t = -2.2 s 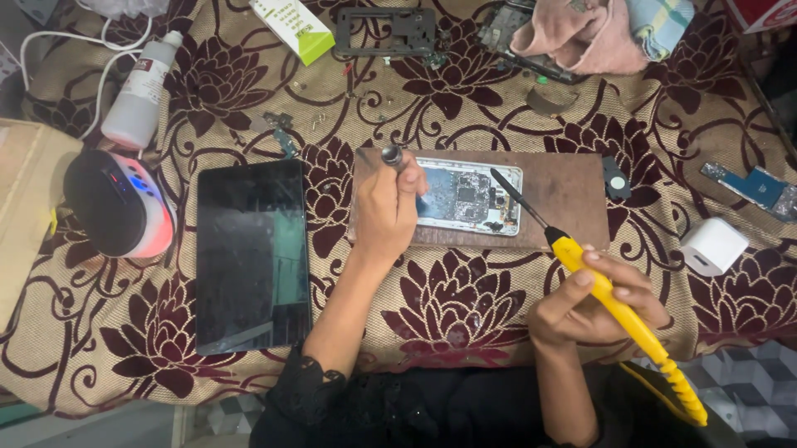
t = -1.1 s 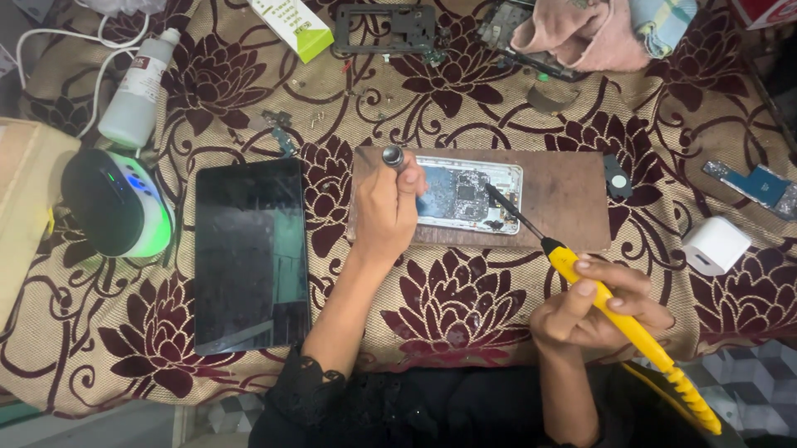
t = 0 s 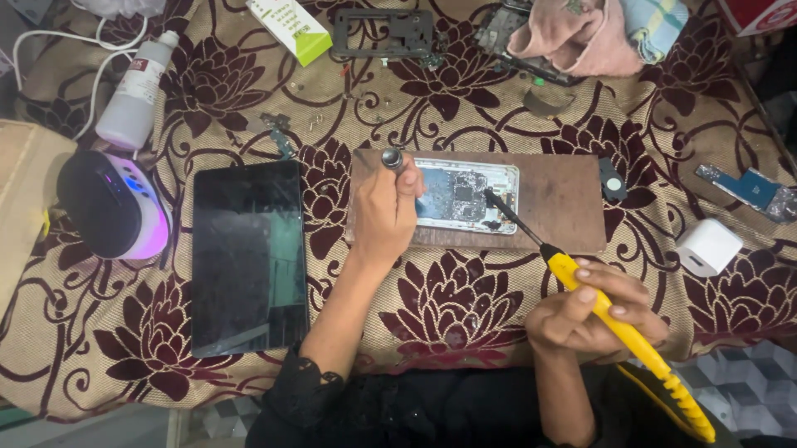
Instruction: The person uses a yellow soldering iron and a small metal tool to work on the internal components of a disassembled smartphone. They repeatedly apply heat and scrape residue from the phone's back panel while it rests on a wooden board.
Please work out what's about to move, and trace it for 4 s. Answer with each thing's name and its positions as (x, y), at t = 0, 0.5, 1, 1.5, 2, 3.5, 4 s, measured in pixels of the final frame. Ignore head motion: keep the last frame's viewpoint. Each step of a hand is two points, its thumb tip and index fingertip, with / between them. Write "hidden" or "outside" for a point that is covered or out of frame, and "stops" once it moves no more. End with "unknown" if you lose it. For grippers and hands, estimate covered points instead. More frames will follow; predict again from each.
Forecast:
yellow soldering iron: (598, 302) (599, 300) (600, 299) (595, 294) (592, 295) (605, 286) (604, 286)
right hand: (594, 288)/(619, 302) (592, 283)/(615, 294) (598, 281)/(623, 297) (589, 276)/(618, 293) (582, 277)/(610, 297) (597, 279)/(614, 284) (595, 278)/(626, 289)

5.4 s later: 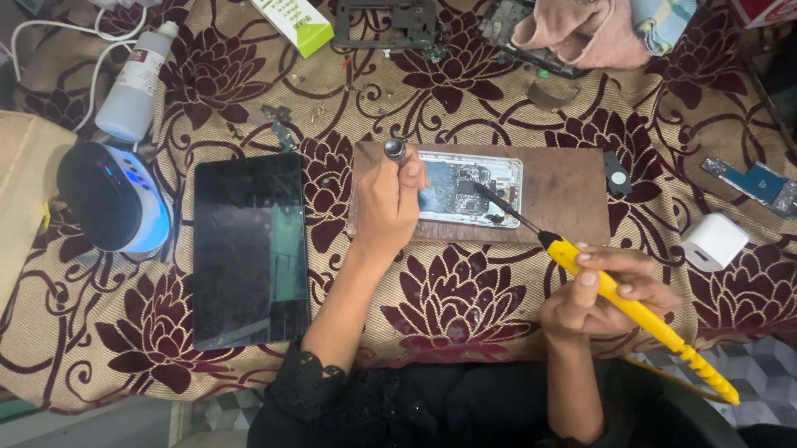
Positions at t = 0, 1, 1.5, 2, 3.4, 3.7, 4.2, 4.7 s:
right hand: (594, 268)/(628, 284) (601, 279)/(636, 289) (599, 274)/(632, 289) (593, 275)/(627, 286) (595, 279)/(626, 292) stops

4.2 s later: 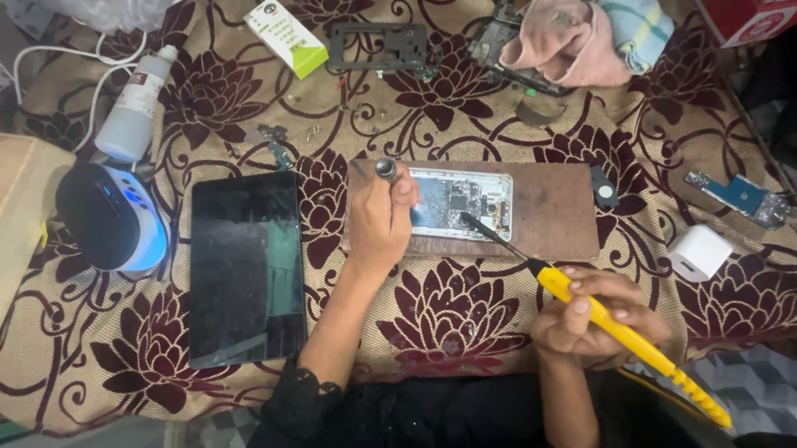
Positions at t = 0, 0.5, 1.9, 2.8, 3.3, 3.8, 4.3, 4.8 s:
yellow soldering iron: (594, 310) (597, 306) (592, 306) (583, 312) (582, 306) stops
small metal screwdriver-like tool: (387, 169) (386, 168) (394, 184) (385, 183) (393, 185) stops
right hand: (587, 299)/(621, 309) (584, 294)/(619, 302) (580, 294)/(619, 304) (571, 298)/(606, 312) (572, 294)/(608, 309) (563, 290)/(600, 302) (563, 289)/(602, 301) (573, 292)/(606, 305)

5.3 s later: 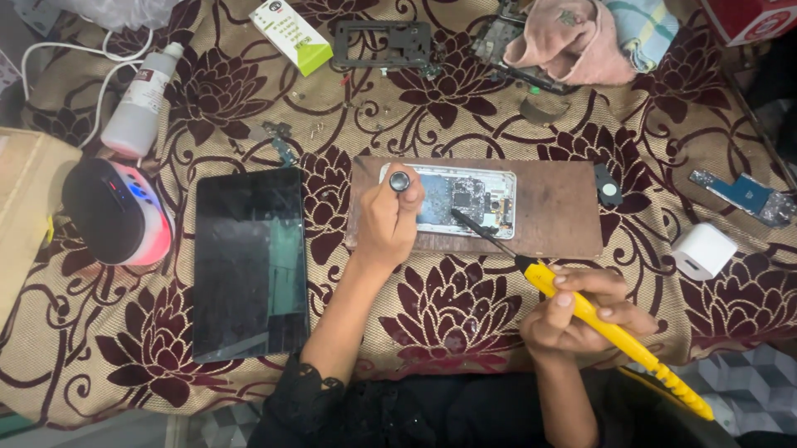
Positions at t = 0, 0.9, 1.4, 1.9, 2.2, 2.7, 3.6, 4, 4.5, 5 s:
yellow soldering iron: (580, 306) (588, 309) (586, 311) (587, 312) (588, 312) (585, 314) (586, 310) (588, 308) (605, 294) (599, 289)
right hand: (568, 291)/(604, 306) (583, 294)/(620, 309) (574, 299)/(612, 312) (574, 297)/(612, 310) (574, 298)/(611, 309) (578, 303)/(616, 312) (572, 292)/(613, 307) (569, 287)/(590, 302) (603, 283)/(638, 287) (596, 280)/(634, 284)

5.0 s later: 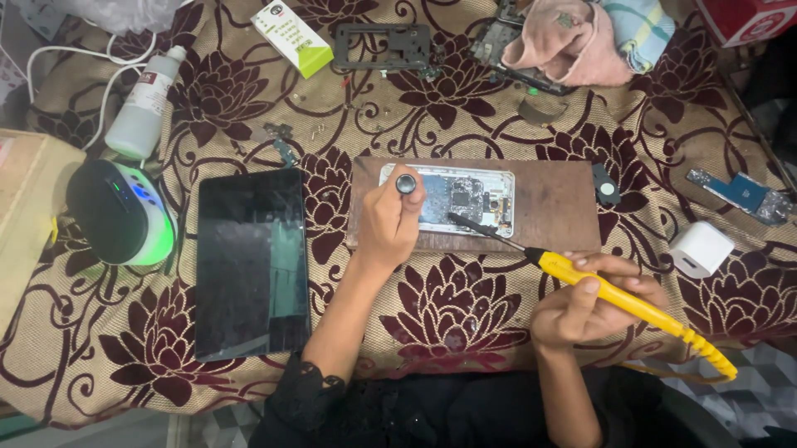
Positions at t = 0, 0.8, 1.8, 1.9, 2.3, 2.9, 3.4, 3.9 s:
right hand: (594, 277)/(631, 281) (594, 284)/(629, 290) (587, 282)/(625, 294) (586, 283)/(624, 295) (586, 285)/(621, 300) (602, 281)/(629, 287) (586, 285)/(619, 295) (596, 286)/(626, 300)

